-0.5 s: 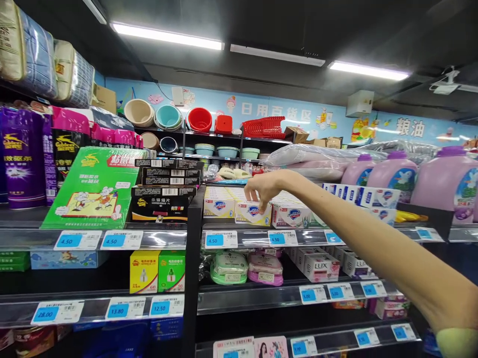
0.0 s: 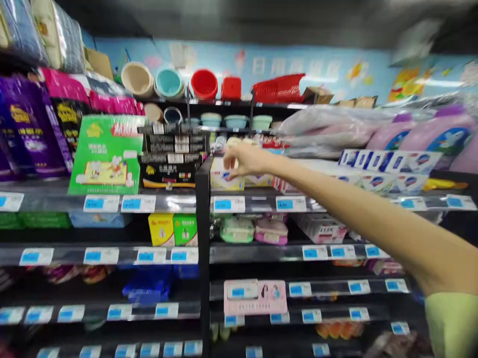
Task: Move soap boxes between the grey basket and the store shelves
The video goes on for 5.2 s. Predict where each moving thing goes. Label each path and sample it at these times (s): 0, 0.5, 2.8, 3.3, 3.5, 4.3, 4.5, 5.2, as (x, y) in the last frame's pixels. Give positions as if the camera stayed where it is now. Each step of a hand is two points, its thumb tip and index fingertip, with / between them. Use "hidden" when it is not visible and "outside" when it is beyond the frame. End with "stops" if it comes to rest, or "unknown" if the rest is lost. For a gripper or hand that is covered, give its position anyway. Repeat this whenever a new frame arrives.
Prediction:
white and yellow Safeguard soap box: hidden (230, 335) (256, 181) (255, 186) (255, 186) hidden hidden hidden
white and yellow Safeguard soap box: hidden outside (216, 338) (239, 276) (240, 273) (263, 175) (267, 171) (271, 173)
right hand: (229, 179)/(228, 171) (241, 341)/(234, 308) (254, 179)/(251, 176) (234, 288)/(229, 255) (242, 284)/(234, 252) (271, 181)/(273, 168) (277, 179)/(279, 169) (279, 182)/(282, 174)

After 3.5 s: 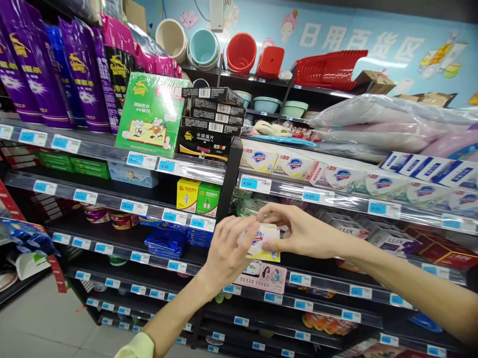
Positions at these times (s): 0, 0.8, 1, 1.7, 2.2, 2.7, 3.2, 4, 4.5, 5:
white and yellow Safeguard soap box: (261, 242) (298, 160) (302, 156) (307, 159) (386, 173) hidden hidden hidden hidden hidden
left hand: (250, 242)/(256, 220) (280, 188)/(288, 160) (285, 186)/(291, 162) (287, 166)/(294, 147) (309, 176)/(318, 152) outside outside outside outside outside
right hand: (263, 250)/(257, 224) (308, 166)/(312, 154) (313, 166)/(317, 156) (313, 169)/(319, 162) (382, 205)/(364, 191) outside outside outside outside outside

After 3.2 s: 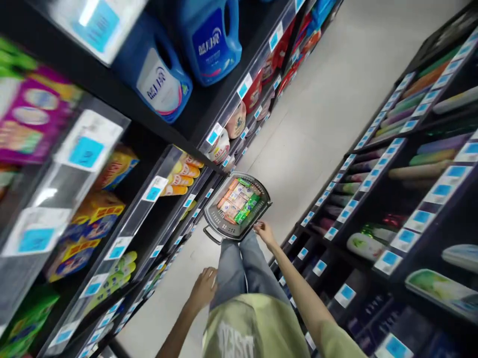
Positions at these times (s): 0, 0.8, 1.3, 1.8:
left hand: (214, 282)/(220, 275) (232, 208)/(235, 204) (231, 205)/(234, 206) (229, 210)/(232, 210)
right hand: (254, 224)/(257, 222) (241, 189)/(243, 191) (240, 190)/(243, 193) (237, 189)/(238, 192)

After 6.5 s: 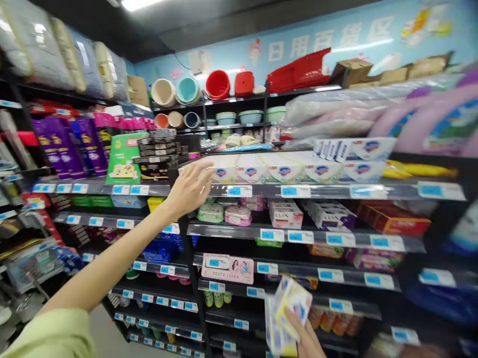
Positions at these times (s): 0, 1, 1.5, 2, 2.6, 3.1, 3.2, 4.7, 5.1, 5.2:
white and yellow Safeguard soap box: hidden (184, 175) (199, 149) (193, 156) (193, 157) (194, 155) (194, 156) hidden hidden hidden
white and yellow Safeguard soap box: hidden (285, 232) hidden hidden (216, 153) (218, 140) (223, 134) hidden hidden hidden
left hand: (213, 187)/(221, 175) (191, 178)/(184, 155) (208, 158)/(210, 141) (201, 157)/(208, 146) (194, 153)/(202, 149) (194, 153)/(203, 148) (194, 153)/(203, 148) outside outside outside

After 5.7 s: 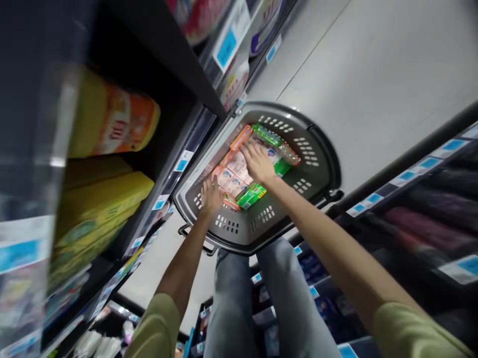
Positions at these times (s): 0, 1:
pair of orange wrapped soap bars: (221, 167) (235, 202)
left hand: (219, 192)/(215, 177) (226, 198)/(237, 192)
right hand: (248, 161)/(238, 150) (234, 147)/(231, 143)

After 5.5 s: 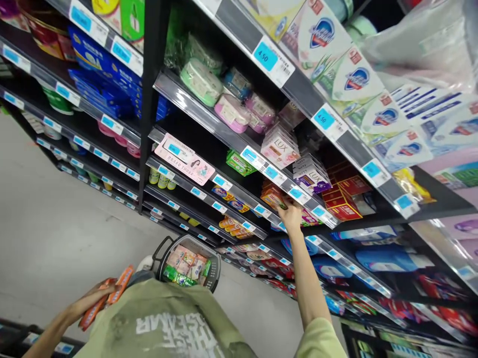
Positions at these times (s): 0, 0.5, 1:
pair of orange wrapped soap bars: hidden (126, 250) (205, 237)
right hand: (275, 202)/(279, 199) (279, 204)/(284, 198) (227, 235)/(225, 225)

